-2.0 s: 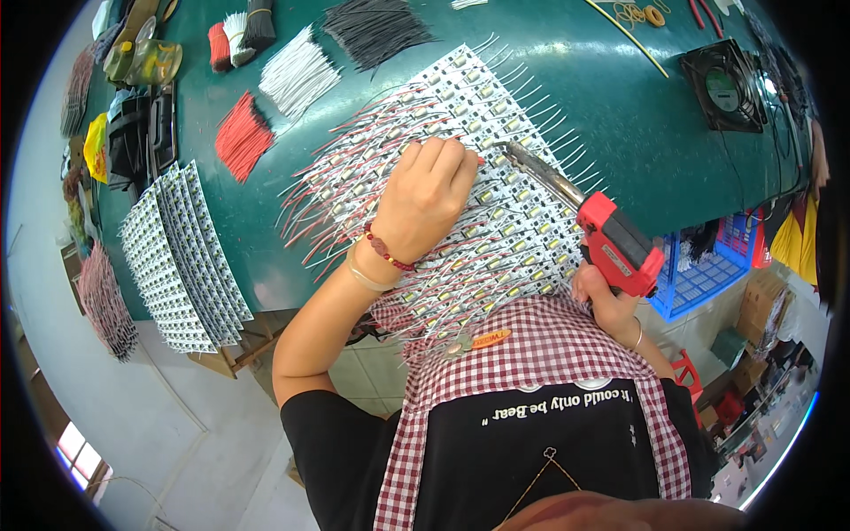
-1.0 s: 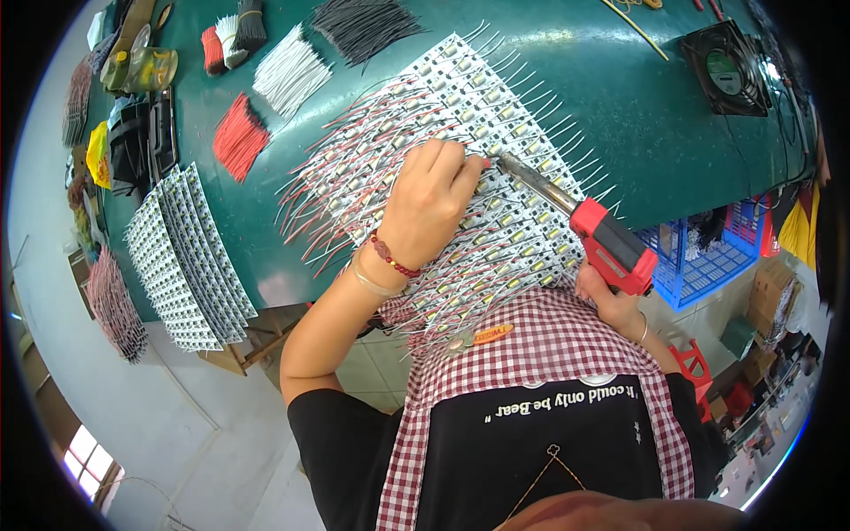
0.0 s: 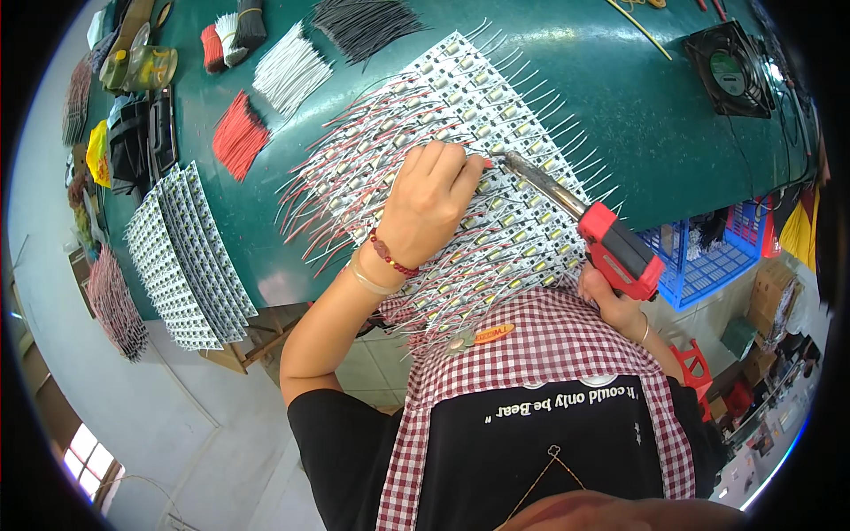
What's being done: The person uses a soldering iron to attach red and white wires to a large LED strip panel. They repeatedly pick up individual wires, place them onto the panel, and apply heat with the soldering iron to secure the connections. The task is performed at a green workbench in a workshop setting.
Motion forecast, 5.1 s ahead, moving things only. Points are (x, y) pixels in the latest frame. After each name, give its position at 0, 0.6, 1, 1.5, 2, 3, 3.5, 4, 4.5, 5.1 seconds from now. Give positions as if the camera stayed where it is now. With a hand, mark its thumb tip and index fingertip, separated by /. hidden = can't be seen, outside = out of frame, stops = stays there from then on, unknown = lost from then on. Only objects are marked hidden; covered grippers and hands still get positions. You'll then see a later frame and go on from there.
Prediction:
red soldering gun: (602, 235) (615, 241) (608, 248) (618, 247) (620, 251) (612, 220) (604, 216) (609, 206) (626, 213) (600, 243)
small bunch of red wires: (487, 163) (498, 175) (499, 178) (498, 178) (485, 188) (564, 268) (562, 263) (563, 272) (501, 190) (496, 187)
left hand: (465, 176)/(483, 161) (477, 194)/(484, 175) (476, 197)/(496, 177) (481, 193)/(491, 179) (456, 195)/(478, 184) (548, 270)/(551, 263) (548, 271)/(549, 266) (547, 271)/(552, 270) (475, 203)/(494, 187) (473, 199)/(492, 185)
right hand: (580, 282)/(578, 269) (593, 281)/(591, 263) (585, 290)/(583, 289) (592, 287)/(590, 286) (597, 290)/(593, 291) (569, 270)/(569, 265) (562, 268)/(561, 258) (576, 270)/(580, 223) (618, 266)/(606, 223) (585, 282)/(587, 268)

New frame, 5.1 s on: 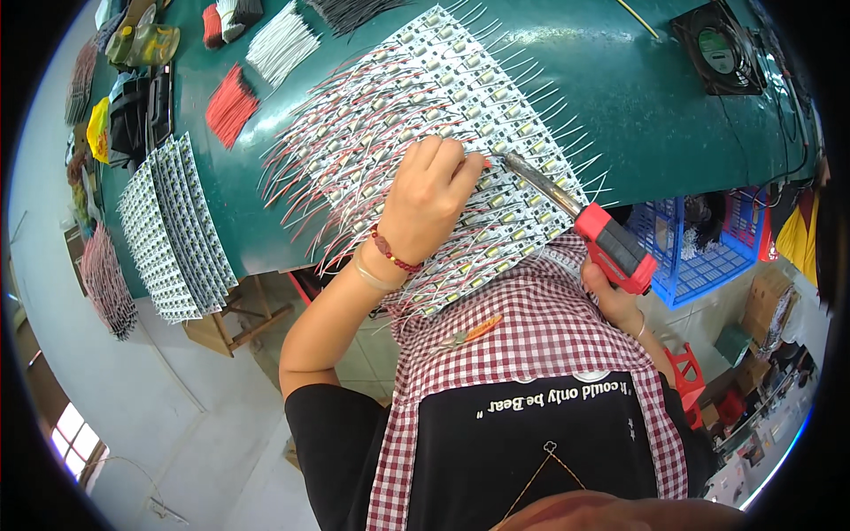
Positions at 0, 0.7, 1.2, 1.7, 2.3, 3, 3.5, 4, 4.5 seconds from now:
red soldering gun: (596, 232) (619, 242) (608, 252) (612, 252) (601, 252) (616, 258) (609, 265) (613, 265) (605, 262)
small bunch of red wires: (486, 162) (500, 174) (502, 177) (501, 177) (500, 183) (503, 184) (513, 195) stops
left hand: (462, 174)/(482, 159) (481, 189)/(492, 169) (475, 192)/(500, 175) (488, 191)/(490, 180) (487, 195)/(490, 180) (486, 197)/(495, 179) (492, 215)/(503, 192) (499, 210)/(504, 194) (490, 214)/(506, 194)
right hand: (579, 272)/(581, 257) (594, 280)/(590, 288) (581, 290)/(582, 287) (583, 291)/(583, 288) (577, 292)/(579, 286) (587, 296)/(583, 296) (582, 302)/(584, 296) (584, 301)/(586, 297) (580, 301)/(582, 292)

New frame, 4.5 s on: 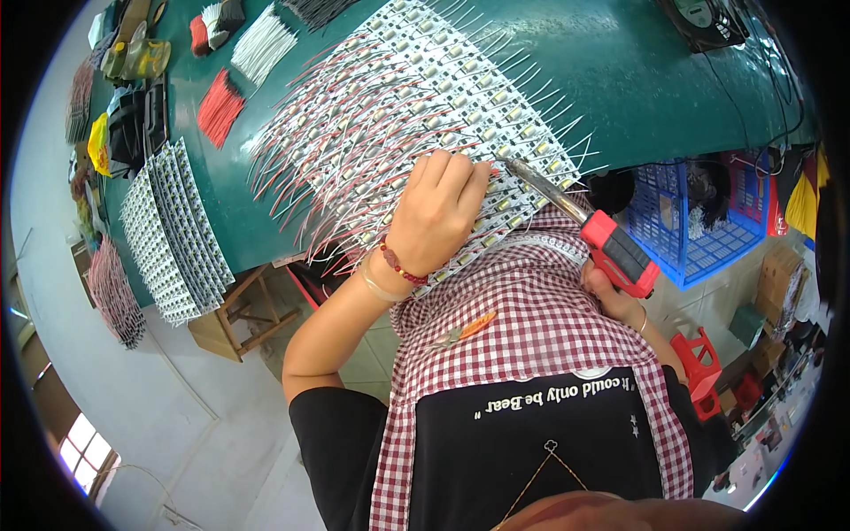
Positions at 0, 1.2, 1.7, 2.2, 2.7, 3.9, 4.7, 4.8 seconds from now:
red soldering gun: (603, 238) (606, 245) (606, 242) (613, 241) (615, 241) (615, 255) stops
small bunch of red wires: (493, 171) (494, 174) (493, 174) (494, 174) (494, 173) (508, 191) stops
left hand: (472, 189)/(486, 166) (465, 178)/(485, 164) (461, 176)/(484, 166) (463, 180)/(485, 167) (472, 179)/(483, 165) (484, 201)/(501, 184) (480, 195)/(500, 183) (479, 195)/(499, 183)
right hand: (580, 280)/(582, 270) (583, 284)/(584, 274) (582, 283)/(584, 277) (584, 280)/(585, 278) (585, 282)/(584, 281) (589, 291)/(591, 287) stops

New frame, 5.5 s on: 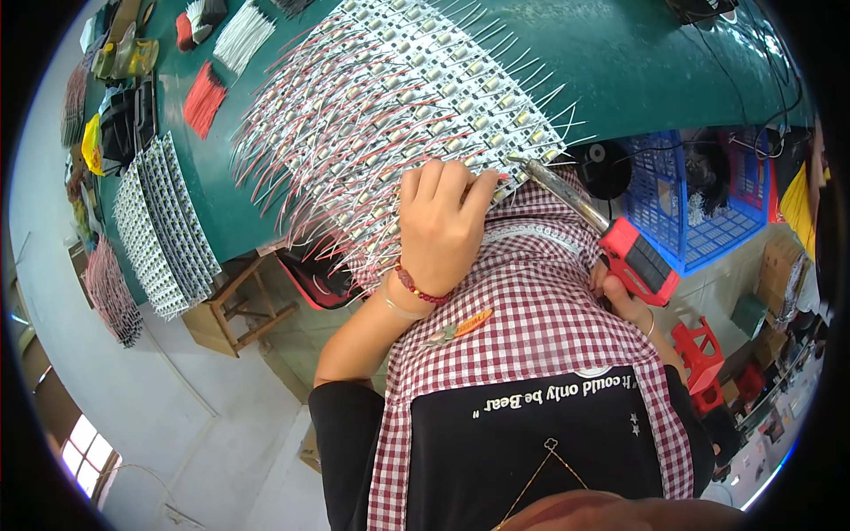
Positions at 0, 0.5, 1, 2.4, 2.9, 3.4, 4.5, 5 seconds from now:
red soldering gun: (623, 246) (610, 249) (616, 251) (610, 252) (618, 254) (675, 196) (717, 129) (717, 119)
left hand: (479, 191)/(489, 175) (483, 188)/(489, 169) (485, 187)/(488, 171) (483, 194)/(499, 176) (484, 193)/(500, 177) (411, 204)/(428, 183) (236, 73)/(232, 79) (255, 50)/(247, 40)
right hand: (594, 283)/(595, 284) (588, 286)/(591, 279) (591, 289)/(592, 283) (588, 289)/(590, 283) (590, 289)/(592, 283) (663, 231)/(642, 198) (707, 157)/(686, 126) (705, 144)/(682, 111)

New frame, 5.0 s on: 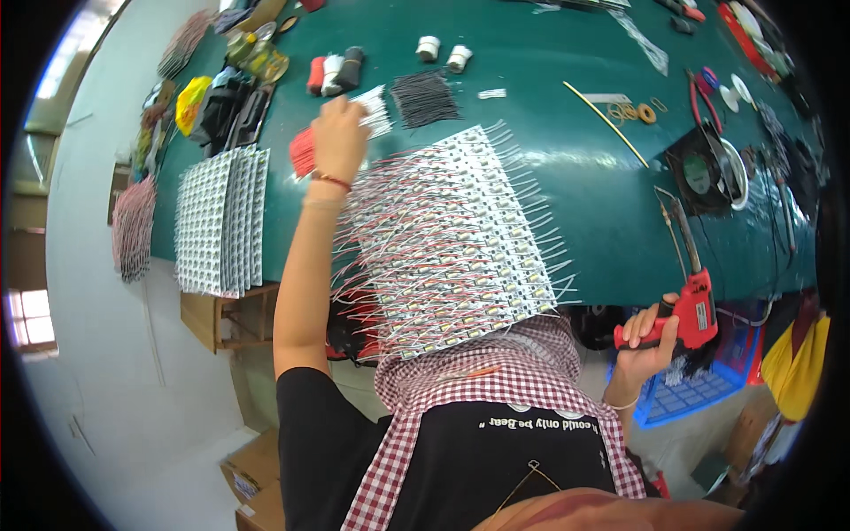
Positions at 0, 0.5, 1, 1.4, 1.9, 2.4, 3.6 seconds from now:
red soldering gun: (695, 299) (704, 333) (694, 299) stops
thin wooden stick: (608, 122) (612, 138) (433, 103) (439, 111) (437, 104) (437, 109) (449, 117)
left hand: (373, 131)/(371, 118) (586, 111)/(585, 109) (402, 83)/(406, 84) (410, 90)/(415, 94) (407, 87)/(411, 90) (406, 92)/(410, 94) (425, 99)/(429, 103)
right hand: (679, 317)/(668, 291) (684, 351)/(678, 322) (677, 323)/(665, 295) (672, 320)/(659, 292) stops

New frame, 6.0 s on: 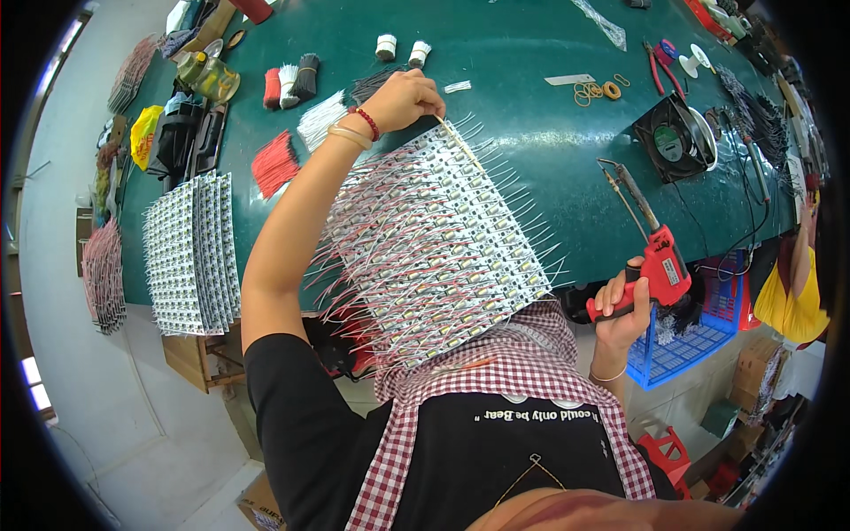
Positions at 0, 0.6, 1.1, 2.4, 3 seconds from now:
thin wooden stick: (458, 139) (455, 154) (434, 171) (465, 159) (470, 166)
left hand: (432, 111)/(437, 115) (433, 122)/(441, 124) (418, 130)/(425, 134) (433, 126)/(439, 129) (440, 134)/(449, 136)

